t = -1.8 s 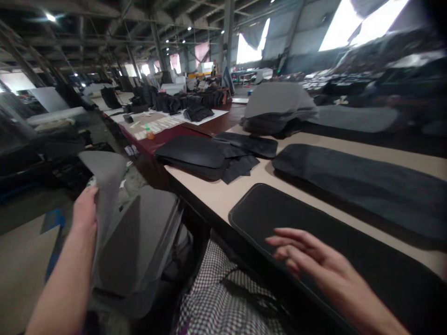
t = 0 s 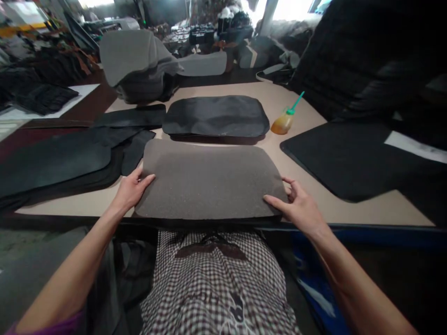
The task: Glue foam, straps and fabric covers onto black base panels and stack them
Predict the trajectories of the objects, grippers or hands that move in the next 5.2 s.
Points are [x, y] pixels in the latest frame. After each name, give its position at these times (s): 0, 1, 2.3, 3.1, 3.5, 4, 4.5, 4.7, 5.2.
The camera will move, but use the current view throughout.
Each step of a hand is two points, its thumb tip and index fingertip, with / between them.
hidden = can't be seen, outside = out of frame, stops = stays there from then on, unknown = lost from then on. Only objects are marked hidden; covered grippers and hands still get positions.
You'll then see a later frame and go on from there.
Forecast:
left hand: [154, 176]/[152, 174] [160, 175]/[155, 177] [160, 176]/[158, 177] [155, 178]/[143, 160] [200, 190]/[200, 171] [198, 185]/[198, 167] unknown
right hand: [266, 195]/[276, 178] [263, 203]/[275, 184] [261, 209]/[252, 193] [262, 209]/[250, 202] [266, 204]/[252, 202] [267, 196]/[258, 195] [292, 216]/[276, 217] [311, 197]/[297, 197] [277, 125]/[290, 117]

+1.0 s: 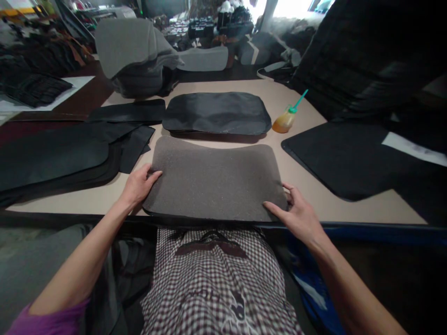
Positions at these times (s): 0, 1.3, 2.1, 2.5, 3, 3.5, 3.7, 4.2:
left hand: [160, 173]/[155, 174] [160, 174]/[158, 175] [156, 176]/[143, 157] [201, 188]/[201, 169] [199, 183]/[199, 165] unknown
right hand: [266, 201]/[277, 183] [263, 208]/[254, 191] [264, 207]/[252, 201] [268, 203]/[254, 201] [269, 194]/[260, 194] [294, 214]/[278, 215] [314, 196]/[299, 196] [278, 124]/[292, 115]

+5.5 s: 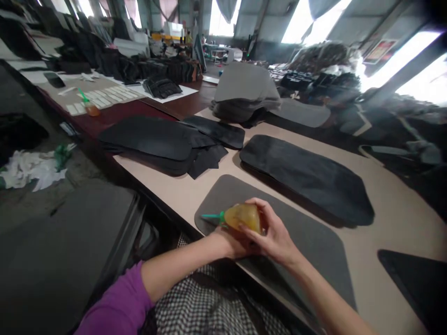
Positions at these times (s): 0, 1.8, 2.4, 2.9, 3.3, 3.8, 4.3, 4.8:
amber glue bottle with green nozzle: [242, 218] [260, 178] [273, 181] [334, 214] [408, 262] outside outside outside
left hand: [264, 246]/[267, 223] [267, 229]/[262, 205] [268, 230]/[265, 207] [265, 229]/[266, 208] unknown
right hand: [241, 225]/[246, 205] [256, 174]/[265, 169] [269, 177]/[279, 173] [332, 208]/[343, 207] [412, 255]/[422, 258] outside outside outside

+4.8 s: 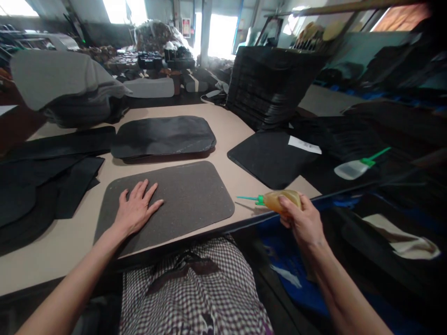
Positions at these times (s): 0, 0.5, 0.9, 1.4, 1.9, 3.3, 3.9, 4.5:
amber glue bottle with green nozzle: [281, 201] [166, 216] [130, 231] [189, 216] [244, 207] hidden [180, 223] [259, 146]
left hand: [160, 201]/[157, 185] [122, 215]/[130, 203] [122, 216]/[129, 206] [121, 216]/[130, 206] [123, 216]/[130, 206] [122, 215]/[130, 205] [123, 215]/[129, 205] [120, 213]/[126, 206]
right hand: [280, 197]/[283, 196] [160, 218]/[169, 204] [120, 237]/[135, 215] [183, 218]/[191, 204] [240, 207]/[244, 199] unknown

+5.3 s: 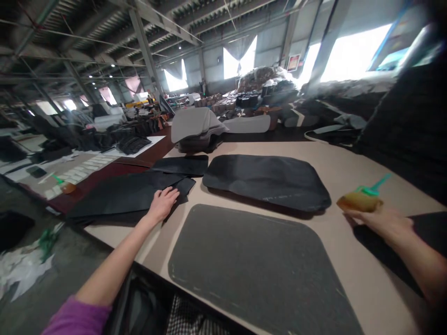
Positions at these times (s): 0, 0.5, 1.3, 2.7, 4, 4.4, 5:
amber glue bottle with green nozzle: [386, 216] [358, 202] stops
black strap: hidden [178, 192] outside [274, 274] [282, 269] [281, 269] [283, 273]
left hand: [176, 201]/[180, 196] [173, 200]/[175, 202] outside [272, 218]/[267, 218] [274, 232]/[269, 225] [181, 202]/[188, 197] [162, 204]/[166, 205]

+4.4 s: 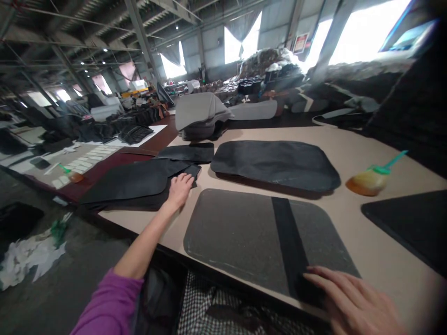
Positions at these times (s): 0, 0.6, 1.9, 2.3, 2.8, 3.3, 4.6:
black strap: hidden [176, 188] [226, 233] [225, 226] [221, 227] [219, 226] [242, 220]
black fabric cover: [416, 228] [416, 228] [416, 228] [416, 228] [416, 228] [416, 228] outside
left hand: [191, 186]/[197, 182] [174, 188]/[177, 189] [223, 192]/[221, 195] [227, 191]/[224, 192] [226, 195]/[226, 196] [225, 202]/[224, 197] [334, 240]/[340, 233]
right hand: [329, 301]/[303, 279] [227, 250]/[220, 249] [238, 250]/[235, 230] [227, 244]/[226, 235] [220, 251]/[224, 250] [220, 256]/[220, 255] outside

